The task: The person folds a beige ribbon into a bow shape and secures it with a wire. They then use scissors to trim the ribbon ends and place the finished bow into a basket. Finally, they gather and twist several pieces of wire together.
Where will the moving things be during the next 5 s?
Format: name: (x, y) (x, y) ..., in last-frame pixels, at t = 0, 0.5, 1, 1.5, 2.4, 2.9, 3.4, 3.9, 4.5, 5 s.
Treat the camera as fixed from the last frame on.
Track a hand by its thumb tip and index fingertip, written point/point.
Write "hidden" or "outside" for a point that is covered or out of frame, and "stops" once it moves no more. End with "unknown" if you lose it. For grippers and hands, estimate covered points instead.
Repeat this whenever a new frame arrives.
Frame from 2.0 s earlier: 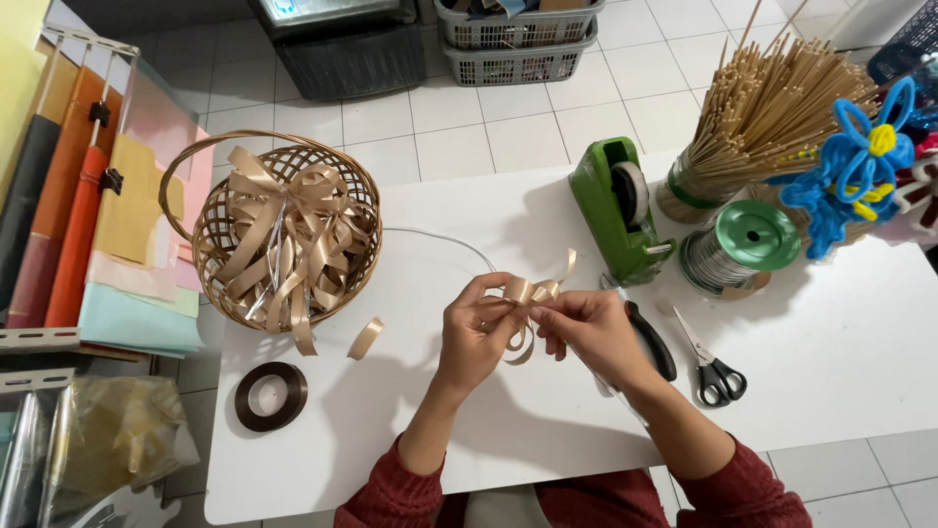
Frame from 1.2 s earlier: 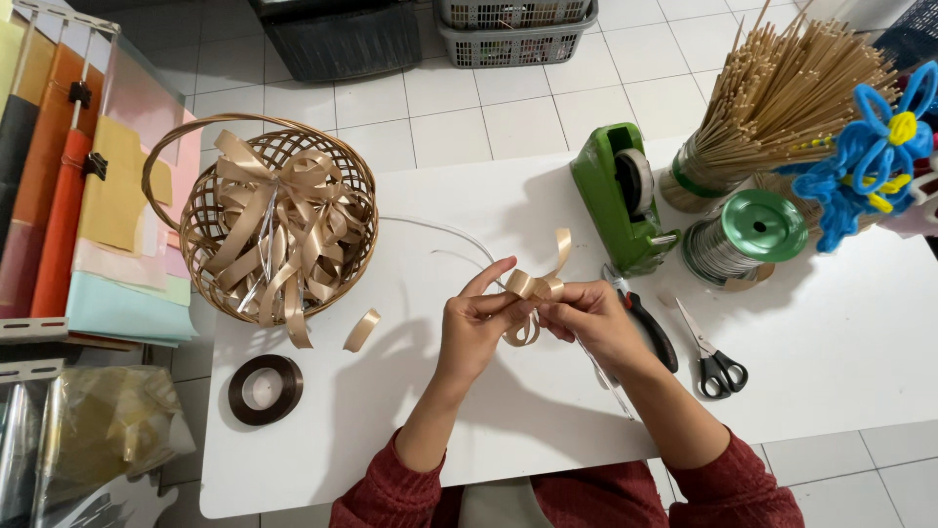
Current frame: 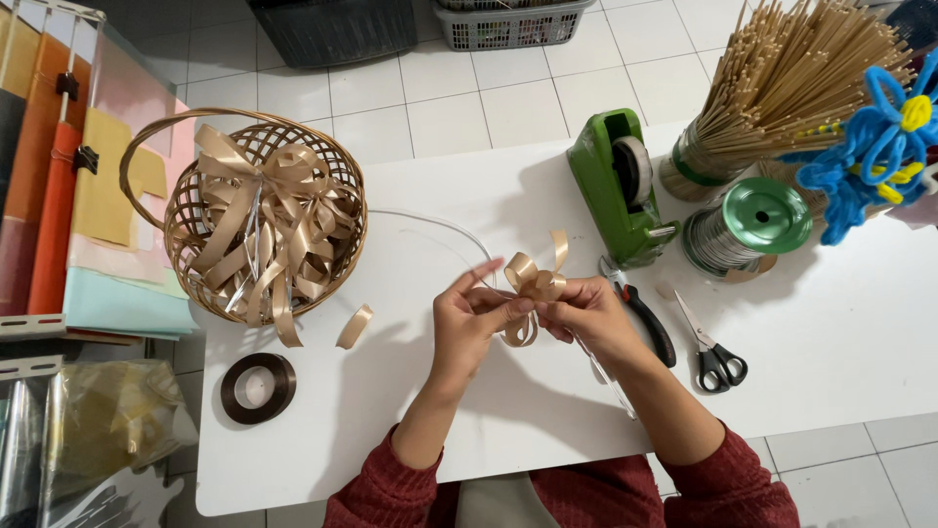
beige ribbon bow: (533, 285) (529, 290) (528, 295) (513, 287) (497, 273) (465, 266) (521, 287) (523, 280) stops
silver wire piece: (594, 362) (591, 370) (592, 372) (569, 338) (516, 299) (505, 296) (525, 311) (523, 298) hidden hidden
left hand: (533, 302)/(499, 264) (530, 304)/(519, 303) (530, 306)/(518, 301) (506, 297)/(507, 297) (477, 285)/(482, 276) (445, 276)/(449, 267) (506, 296)/(509, 289) (519, 296)/(523, 286) (527, 301)/(530, 288) (527, 299)/(527, 291)
right hand: (538, 309)/(537, 312) (525, 308)/(533, 316) (522, 307)/(535, 316) (532, 322)/(526, 315) (538, 307)/(545, 325) (550, 318)/(530, 267) (527, 322)/(515, 305) (526, 302)/(518, 295) (536, 300)/(529, 299) (540, 288)/(534, 298)

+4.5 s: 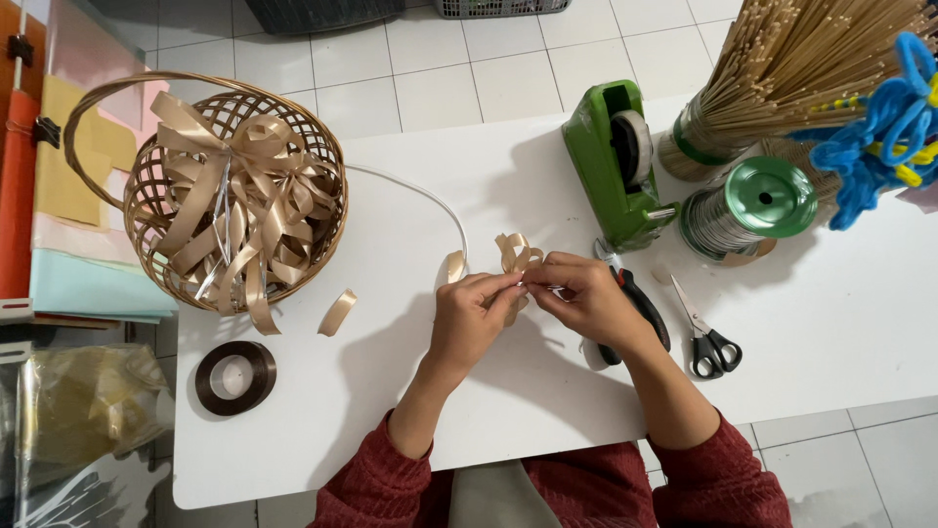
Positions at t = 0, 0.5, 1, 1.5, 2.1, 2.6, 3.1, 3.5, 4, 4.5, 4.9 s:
beige ribbon bow: (516, 263) (508, 264) (529, 278) (574, 278) (537, 318) (538, 314) (531, 302) (527, 302) (534, 295) (527, 297) (504, 321)
silver wire piece: hidden hidden (573, 327) (576, 341) (580, 357) (573, 348) (566, 338) (526, 340) (531, 345) hidden hidden
left hand: (520, 287)/(522, 273) (519, 285)/(520, 276) (533, 315)/(500, 248) (545, 311)/(541, 314) (529, 311)/(528, 302) (540, 312)/(533, 296) (534, 304)/(523, 295) (519, 295)/(523, 300) (527, 295)/(527, 298) (488, 301)/(454, 229) (524, 322)/(527, 284)
right hand: (529, 286)/(521, 284) (533, 273)/(526, 283) (533, 279)/(531, 277) (570, 273)/(566, 277) (537, 327)/(534, 324) (530, 316)/(529, 321) (526, 300)/(525, 301) (525, 294)/(526, 297) (532, 307)/(528, 297) (531, 299)/(523, 296) (512, 308)/(508, 306)

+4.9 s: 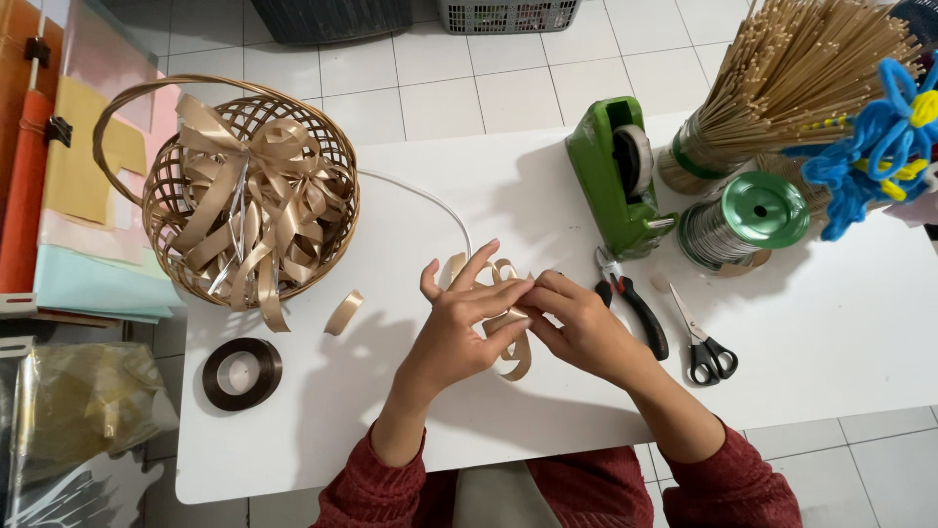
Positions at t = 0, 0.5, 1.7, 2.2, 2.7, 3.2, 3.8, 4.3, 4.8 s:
beige ribbon bow: (511, 323) (509, 319) (527, 320) (525, 336) (517, 355) (523, 321) (525, 334) (526, 345) (556, 352)
silver wire piece: hidden hidden hidden hidden hidden hidden (622, 358) (619, 370) (615, 382)
left hand: (531, 324)/(535, 287) (520, 325)/(535, 289) (553, 376)/(546, 288) (539, 320)/(540, 311) (515, 321)/(534, 338) (519, 303)/(524, 310) (552, 319)/(544, 328) (513, 315)/(533, 337) (543, 331)/(550, 345)
right hand: (519, 311)/(515, 309) (522, 309)/(521, 307) (547, 305)/(545, 303) (541, 311)/(539, 311) (547, 315)/(555, 331) (539, 306)/(545, 311) (558, 322)/(550, 343) (551, 317)/(553, 326) (561, 340)/(569, 359)

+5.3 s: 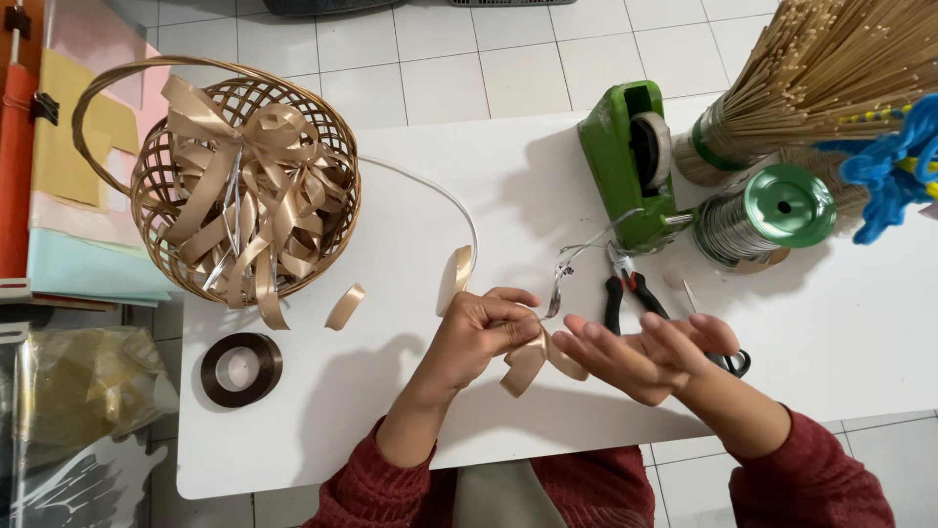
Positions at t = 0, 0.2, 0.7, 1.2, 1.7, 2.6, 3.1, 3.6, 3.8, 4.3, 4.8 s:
beige ribbon bow: (539, 352) (542, 369) (535, 335) (538, 308) (548, 307) (529, 294) (520, 300) (529, 305) (539, 311) (511, 312) (520, 316)
silver wire piece: (564, 267) (547, 284) (571, 329) (595, 373) (609, 360) (562, 344) (534, 334) (549, 377) (556, 384) (526, 379) (527, 409)
left hand: (542, 328)/(541, 330) (548, 346)/(549, 351) (523, 304)/(536, 323) (529, 363)/(477, 221) (536, 314)/(518, 302) (517, 304)/(511, 314) (508, 319)/(493, 335) (529, 332)/(524, 322) (540, 346)/(535, 346) (513, 326)/(508, 329) (518, 328)/(517, 331)
right hand: (583, 316)/(577, 332) (562, 328)/(552, 333) (558, 315)/(551, 316) (560, 295)/(549, 294) (537, 305)/(524, 293) (538, 315)/(531, 307) (555, 351)/(546, 343) (535, 359)/(536, 350) (542, 363)/(543, 356) (525, 408)/(525, 398) (544, 407)/(550, 362)

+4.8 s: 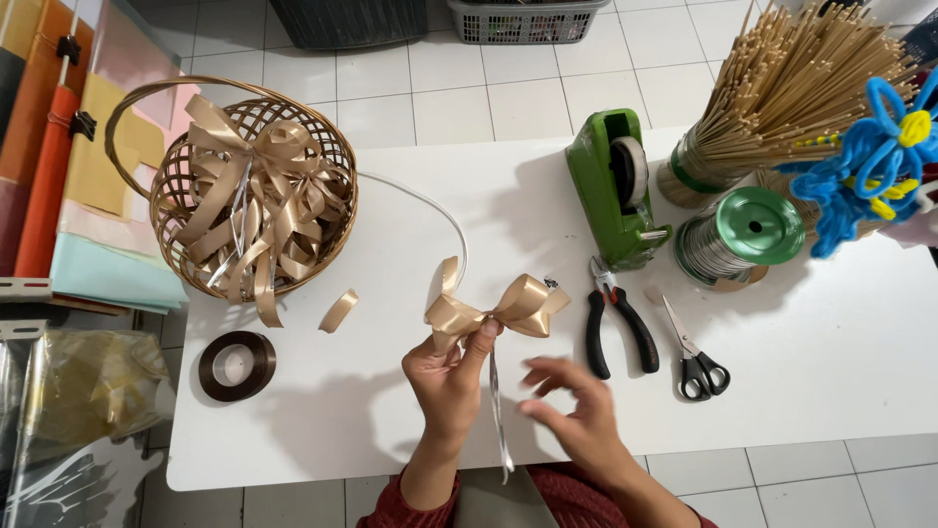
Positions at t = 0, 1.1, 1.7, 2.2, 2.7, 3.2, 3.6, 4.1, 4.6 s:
beige ribbon bow: (494, 315) (518, 324) (507, 335) (504, 329) (544, 281) (516, 299) (483, 303) (159, 233) (242, 187)
silver wire piece: (497, 403) (508, 416) (530, 437) (519, 435) (532, 380) (511, 389) (490, 393) (237, 339) hidden
left hand: (491, 327)/(491, 330) (516, 335)/(518, 334) (514, 343)/(507, 364) (511, 336)/(496, 372) (515, 350)/(527, 344) (506, 377)/(478, 375) (488, 358)/(494, 368) (222, 292)/(230, 335) (269, 232)/(259, 244)
right hand: (518, 407)/(525, 365) (510, 389)/(501, 393) (514, 401)/(520, 423) (511, 407)/(507, 427) (530, 368)/(524, 382) (509, 377)/(508, 394) (490, 378)/(492, 396) (567, 374)/(555, 360) (590, 365)/(581, 351)

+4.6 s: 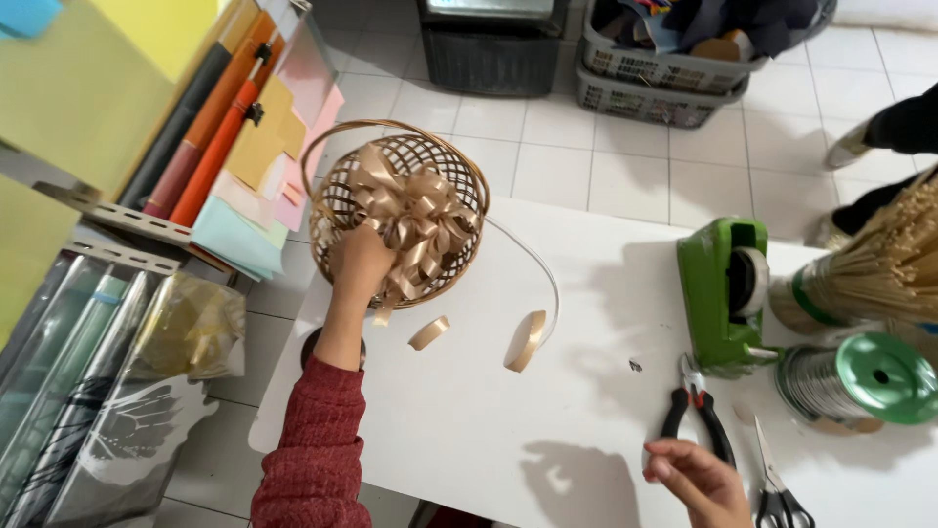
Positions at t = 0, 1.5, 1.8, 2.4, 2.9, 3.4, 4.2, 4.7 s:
beige ribbon bow: (384, 208) (401, 199) stops
short beige ribbon scrap: (428, 333) (428, 334) (417, 322) stops
green spool of silver wire: (857, 381) (857, 381) (857, 381) (857, 381) (858, 378) (855, 384) (835, 387) (835, 387)
black-handled scissors: (774, 488) (774, 488) (774, 488) (774, 488) (774, 488) (774, 488) (763, 477) (848, 472)
left hand: (391, 250)/(379, 258) (432, 354)/(419, 337) (411, 345)/(404, 342) (404, 346)/(396, 321) (506, 401)/(505, 398) (561, 446)/(561, 448) stops
right hand: (657, 466)/(649, 448) (581, 356)/(560, 336) (610, 359)/(585, 342) (717, 417)/(702, 379) (831, 410)/(854, 381) (837, 411)/(857, 377) (752, 483)/(777, 459) (852, 492)/(851, 471)

